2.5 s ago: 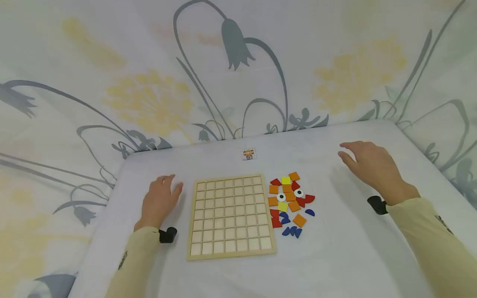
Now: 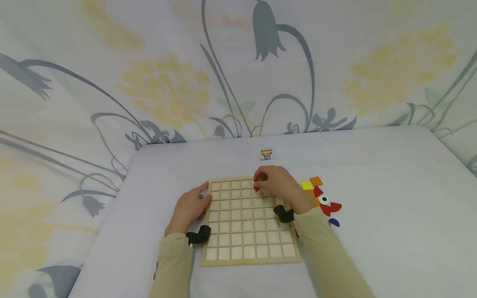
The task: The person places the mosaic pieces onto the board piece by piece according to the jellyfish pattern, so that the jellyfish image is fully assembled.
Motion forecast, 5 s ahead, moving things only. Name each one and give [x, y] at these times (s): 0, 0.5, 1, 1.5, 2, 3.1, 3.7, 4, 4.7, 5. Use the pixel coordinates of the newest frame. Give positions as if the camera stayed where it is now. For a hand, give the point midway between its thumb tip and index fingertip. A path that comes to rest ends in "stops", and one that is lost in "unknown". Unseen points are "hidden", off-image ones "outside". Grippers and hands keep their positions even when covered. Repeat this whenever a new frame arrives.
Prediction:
red quarter-circle tile: [258, 185] [235, 187] [225, 193] stops
right hand: [256, 183] [237, 185] [229, 190] [229, 192] [233, 188] [299, 178] [315, 177] [318, 180] [319, 180] [315, 174]

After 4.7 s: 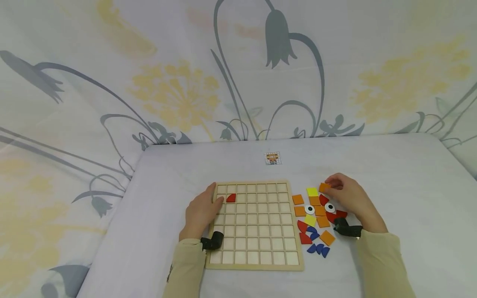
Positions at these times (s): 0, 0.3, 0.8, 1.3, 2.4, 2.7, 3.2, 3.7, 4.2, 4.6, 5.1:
orange square tile: [324, 187] [321, 184] [294, 191] [268, 193] [241, 197] stops
right hand: [325, 186] [321, 180] [294, 187] [268, 191] [244, 195] [244, 195] [243, 196] [248, 190] [264, 185] [274, 188] [285, 190]

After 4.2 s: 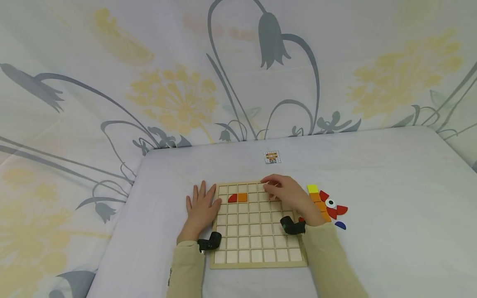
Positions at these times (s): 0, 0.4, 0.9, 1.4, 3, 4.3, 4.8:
orange square tile: [298, 197] [298, 197] [298, 197] [298, 197] [294, 188] [257, 196] [255, 197]
right hand: [264, 184] [274, 186] [286, 188] [298, 189] [292, 188] [260, 194] [256, 194]

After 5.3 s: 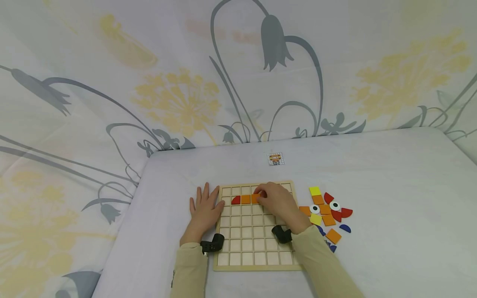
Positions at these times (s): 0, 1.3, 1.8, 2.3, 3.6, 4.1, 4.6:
orange square tile: [317, 199] [317, 199] hidden hidden [317, 199] [317, 199] [304, 193]
right hand: [258, 197] [272, 186] [283, 189] [302, 193] [317, 199] [317, 199] [301, 193]

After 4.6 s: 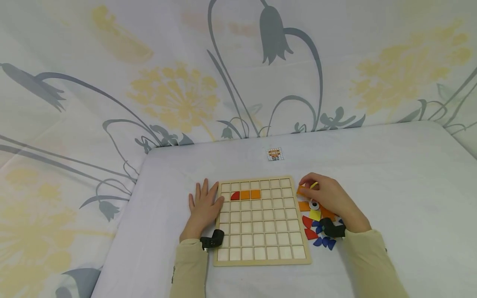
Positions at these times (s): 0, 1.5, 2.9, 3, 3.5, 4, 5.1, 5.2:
orange square tile: [303, 189] [265, 193] stops
right hand: [300, 188] [268, 191] [295, 188] [299, 187] [319, 190] [323, 193] stops

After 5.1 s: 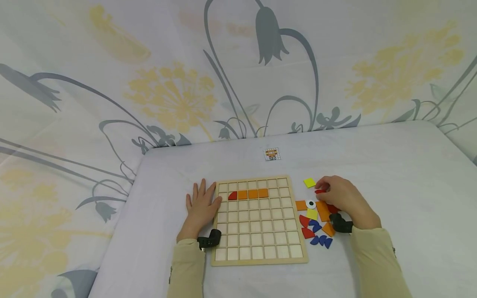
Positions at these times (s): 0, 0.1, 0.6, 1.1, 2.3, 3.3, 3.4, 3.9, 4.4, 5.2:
red quarter-circle tile: [320, 190] [323, 188] [320, 184] [301, 185] [273, 193] stops
right hand: [318, 193] [318, 192] [314, 188] [295, 188] [276, 191] [285, 181] [288, 180] [302, 178] [316, 181] [309, 183]

